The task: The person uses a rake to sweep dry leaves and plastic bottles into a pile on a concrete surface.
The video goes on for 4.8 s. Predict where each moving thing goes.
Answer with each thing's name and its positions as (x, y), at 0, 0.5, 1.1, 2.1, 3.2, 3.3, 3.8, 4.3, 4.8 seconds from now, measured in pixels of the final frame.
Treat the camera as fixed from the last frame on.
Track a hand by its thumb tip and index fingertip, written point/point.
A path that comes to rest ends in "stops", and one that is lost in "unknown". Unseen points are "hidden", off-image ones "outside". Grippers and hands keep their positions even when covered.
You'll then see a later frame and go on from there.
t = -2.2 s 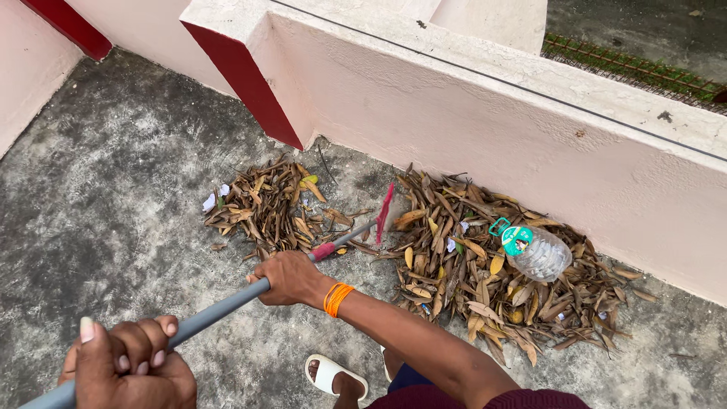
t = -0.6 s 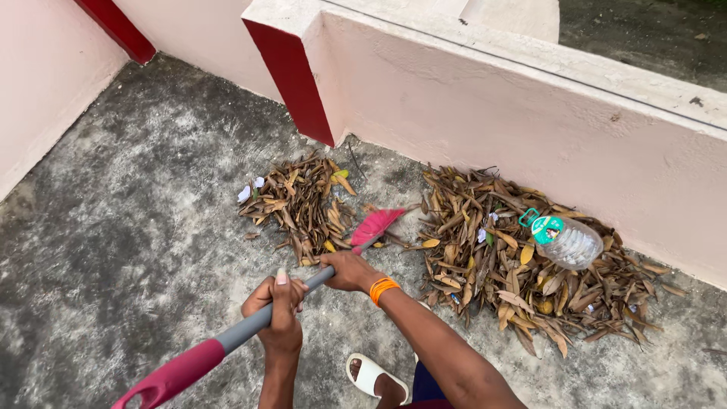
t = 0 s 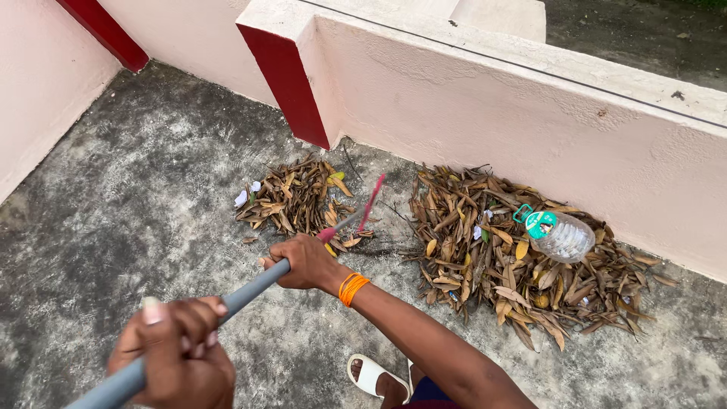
pink broom with long grey handle: (270, 276) (314, 290) (338, 288) (320, 290) (255, 322) (241, 330) (234, 335) (210, 322) (256, 329)
left hand: (154, 306)/(185, 347) (200, 302)/(224, 328) (258, 285)/(277, 309) (271, 308)/(297, 347) (202, 377)/(228, 400) (188, 375)/(216, 395) (117, 374)/(153, 393) (98, 369)/(131, 395) (119, 380)/(144, 399)
right hand: (269, 268)/(293, 271) (323, 292)/(330, 291) (342, 291)/(349, 291) (298, 283)/(323, 287) (237, 323)/(262, 315) (240, 330)/(255, 320) (252, 332)/(256, 329) (219, 319)/(237, 316) (278, 322)/(285, 321)

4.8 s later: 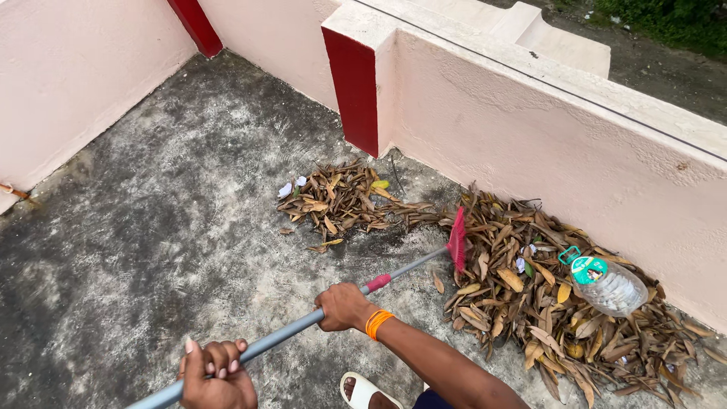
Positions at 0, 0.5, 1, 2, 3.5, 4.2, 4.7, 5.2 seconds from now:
pink broom with long grey handle: (307, 320) (292, 308) (283, 318) (267, 319) (312, 308) (308, 244) (308, 213) (356, 222)
small pile of dry leaves and paper scraps: (338, 200) (338, 200) (338, 200) (338, 200) (338, 200) (327, 190) (344, 165) (344, 165)
left hand: (185, 346)/(206, 369) (273, 320)/(287, 340) (159, 344)/(184, 374) (149, 344)/(173, 366) (279, 314)/(281, 341) (280, 234)/(291, 261) (233, 190)/(253, 223) (311, 193)/(324, 218)
right hand: (323, 318)/(329, 317) (279, 302)/(302, 301) (295, 308)/(302, 309) (288, 313)/(294, 310) (310, 299)/(325, 297) (305, 241)/(320, 242) (308, 215)/(324, 224) (358, 223)/(368, 228)

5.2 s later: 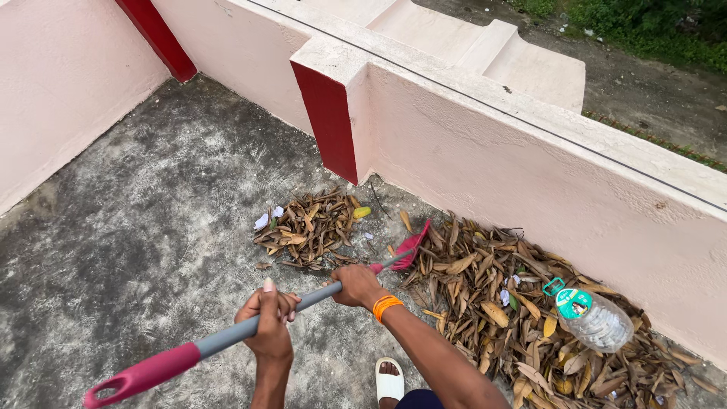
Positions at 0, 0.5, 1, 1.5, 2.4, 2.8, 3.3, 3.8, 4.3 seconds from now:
pink broom with long grey handle: (321, 293) (318, 272) (305, 281) (344, 275) (308, 293) (288, 289) (310, 311) (263, 298) (285, 326)
left hand: (263, 281)/(278, 309) (285, 271)/(297, 299) (185, 285)/(204, 316) (287, 270)/(297, 295) (253, 278)/(265, 308) (165, 294)/(187, 332) (233, 298)/(250, 325) (118, 320)/(160, 362) (167, 335)/(190, 364)
right hand: (327, 284)/(338, 288) (317, 268)/(329, 266) (322, 284)/(329, 286) (355, 273)/(359, 271) (317, 292)/(323, 291) (295, 280)/(312, 288) (321, 308)/(326, 308) (263, 286)/(286, 296) (295, 321)/(304, 323)

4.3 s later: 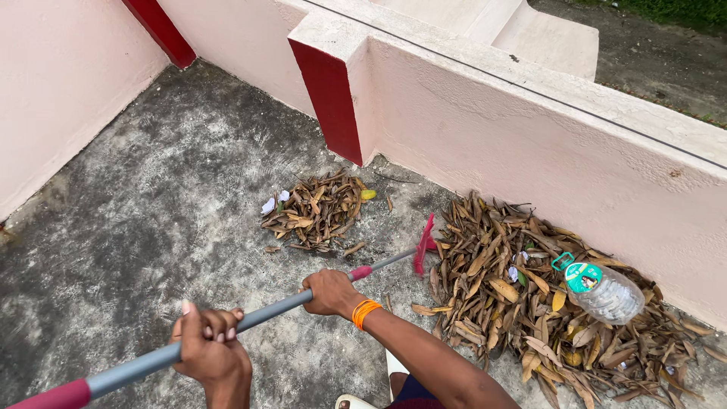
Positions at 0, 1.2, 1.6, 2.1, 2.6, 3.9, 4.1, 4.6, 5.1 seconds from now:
pink broom with long grey handle: (294, 301) (232, 328) (270, 353) (249, 355) (305, 358) (343, 378) outside outside outside
left hand: (181, 307)/(205, 334) (98, 372)/outside (184, 368)/(204, 395) (152, 396)/outside (170, 393)/outside outside outside outside outside
right hand: (305, 298)/(314, 300) (246, 305)/(268, 311) (286, 339)/(296, 336) (244, 333)/(273, 333) (304, 341)/(329, 347) (341, 353)/(360, 361) (306, 374)/(330, 386) (306, 402)/outside (340, 396)/(348, 396)

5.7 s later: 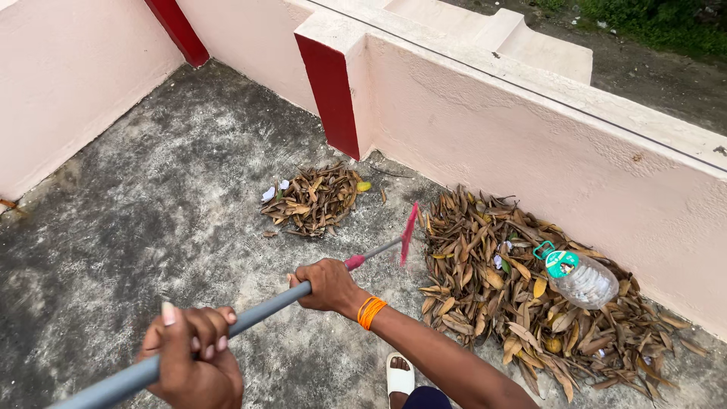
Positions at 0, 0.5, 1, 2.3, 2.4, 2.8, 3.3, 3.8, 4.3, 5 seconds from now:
pink broom with long grey handle: (290, 295) (338, 268) (279, 244) (158, 217) (177, 221) (202, 234) (215, 216) (216, 221) (221, 217) (235, 241)
small pile of dry leaves and paper scraps: (314, 200) (314, 200) (314, 200) (314, 200) (314, 200) (267, 174) (275, 168) (271, 167) (284, 180) (299, 188)
left hand: (169, 310)/(196, 345) (281, 261)/(294, 286) (154, 233)/(185, 274) (74, 214)/(86, 242) (121, 215)/(128, 240) (109, 222)/(123, 246) (147, 195)/(157, 218) (90, 199)/(107, 225) (189, 204)/(191, 227) (145, 221)/(158, 243)
right hand: (293, 278)/(311, 288) (337, 266)/(353, 269) (280, 241)/(301, 254) (173, 217)/(191, 225) (189, 224)/(207, 227) (226, 237)/(235, 242) (232, 225)/(243, 227) (240, 228)/(246, 233) (224, 222)/(241, 222) (255, 247)/(263, 249)

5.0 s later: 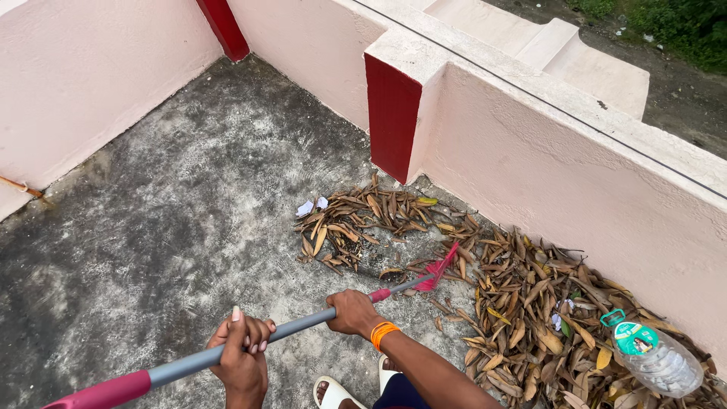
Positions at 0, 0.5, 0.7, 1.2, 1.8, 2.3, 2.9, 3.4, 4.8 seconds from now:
pink broom with long grey handle: (317, 318) (213, 256) (233, 264) (207, 256) (179, 227) (176, 245) (238, 242) (230, 244) (279, 273)
small pile of dry leaves and paper scraps: (358, 223) (358, 223) (344, 212) (323, 209) (265, 194) (307, 199) (355, 214) (398, 235) (459, 248)
left hand: (228, 308)/(244, 339) (138, 252)/(161, 283) (200, 256)/(205, 279) (120, 235)/(126, 263) (144, 232)/(155, 248) (59, 234)/(73, 262) (180, 230)/(191, 254) (116, 221)/(128, 255) (234, 262)/(240, 289)
right hand: (327, 312)/(336, 314) (224, 241)/(247, 246) (238, 258)/(256, 258) (233, 254)/(242, 260) (186, 225)/(204, 225) (195, 240)/(210, 250) (251, 238)/(264, 241) (246, 234)/(261, 246) (276, 269)/(291, 271)

